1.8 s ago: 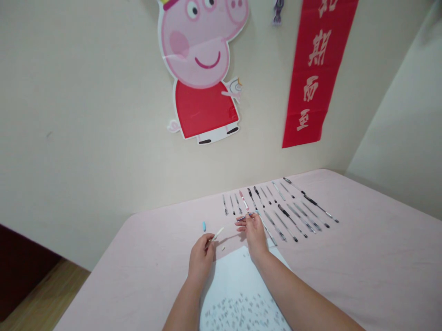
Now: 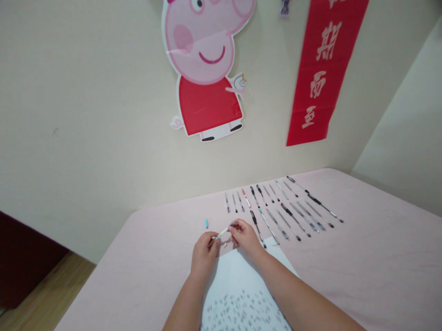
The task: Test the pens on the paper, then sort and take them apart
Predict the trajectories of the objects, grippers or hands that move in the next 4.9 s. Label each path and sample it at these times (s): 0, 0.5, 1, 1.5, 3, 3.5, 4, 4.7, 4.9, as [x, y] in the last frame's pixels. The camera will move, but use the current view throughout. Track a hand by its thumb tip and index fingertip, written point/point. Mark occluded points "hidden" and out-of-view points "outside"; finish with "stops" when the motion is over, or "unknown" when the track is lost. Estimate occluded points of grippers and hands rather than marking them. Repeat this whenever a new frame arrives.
small pen tip cone: [225, 246] [225, 238] [225, 238] [231, 223] [228, 228] stops
right hand: [228, 227]/[230, 229] [227, 239]/[224, 238] [227, 239]/[223, 242] [232, 222]/[231, 223] [227, 227]/[229, 228] [225, 229]/[226, 227] stops

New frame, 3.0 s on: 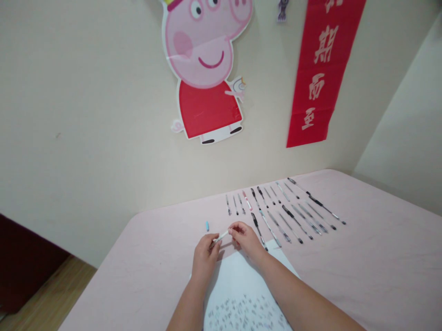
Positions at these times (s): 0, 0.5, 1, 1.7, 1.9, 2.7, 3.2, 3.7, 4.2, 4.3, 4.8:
right hand: [228, 230]/[230, 231] [226, 232]/[227, 230] [226, 233]/[226, 230] [226, 232]/[227, 234] [226, 232]/[225, 231] [226, 232]/[224, 233] [234, 222]/[234, 228] [236, 221]/[236, 226] stops

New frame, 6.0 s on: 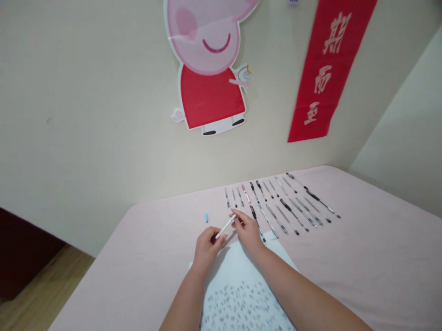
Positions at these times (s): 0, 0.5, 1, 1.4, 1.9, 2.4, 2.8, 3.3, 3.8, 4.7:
white pen: [226, 226] [259, 228] [271, 246] [267, 244] [268, 245] [268, 245] [274, 240] [274, 242] [274, 246] [273, 242]
right hand: [236, 219]/[231, 209] [244, 232]/[240, 236] [257, 253]/[255, 253] [258, 252]/[255, 254] [259, 253]/[256, 256] [259, 253]/[256, 255] [259, 249]/[259, 250] stops

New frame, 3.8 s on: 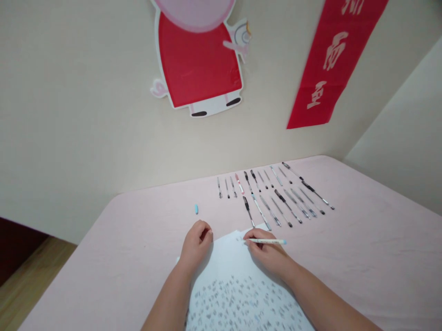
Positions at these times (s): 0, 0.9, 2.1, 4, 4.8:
white pen: [266, 241] [265, 235] [270, 241] [251, 236] [249, 237]
light blue pen cap: [196, 210] [196, 210] [225, 227] [229, 235] [232, 234]
left hand: [209, 232]/[210, 236] [210, 232]/[211, 236] [224, 228]/[228, 224] [232, 238]/[237, 236] [231, 238]/[237, 237]
right hand: [249, 241]/[245, 243] [250, 244]/[247, 245] [252, 234]/[245, 231] [272, 224]/[258, 221] [266, 226]/[253, 239]

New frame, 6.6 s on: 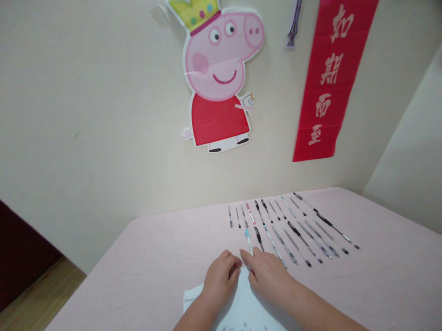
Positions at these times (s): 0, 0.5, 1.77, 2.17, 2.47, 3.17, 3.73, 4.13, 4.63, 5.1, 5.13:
clear gray pen: [230, 216] [230, 216] hidden [180, 224] [167, 225] stops
slim gray pen with black end: [238, 217] [238, 217] [238, 217] [238, 217] [238, 217] [238, 217] [238, 217] [215, 219] [182, 222] [169, 224] [169, 224]
right hand: [254, 270]/[241, 255] [242, 306]/[234, 301] [243, 297]/[231, 292] [243, 297]/[230, 293] [243, 297]/[230, 292] [240, 296]/[227, 290] [240, 298]/[227, 292] stops

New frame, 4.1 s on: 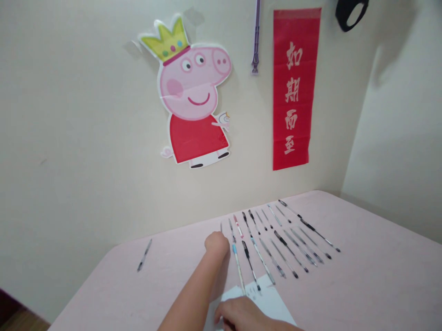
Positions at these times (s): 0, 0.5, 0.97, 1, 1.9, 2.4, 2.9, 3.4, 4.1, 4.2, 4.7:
white pen: [239, 268] [239, 268] [239, 268] [239, 268] [239, 268] [239, 268] [217, 264] [154, 253] [150, 256] stops
light blue pen cap: [234, 249] [234, 249] [234, 249] [234, 249] [234, 249] [234, 249] [218, 254] [157, 243] stops
slim gray pen with black end: [202, 238] [165, 247] [151, 250] [151, 250] [143, 253] stops
right hand: [227, 330]/[214, 325] [229, 330]/[214, 326] [229, 329]/[213, 326] [229, 329]/[213, 326] [229, 330]/[214, 328] outside outside outside stops

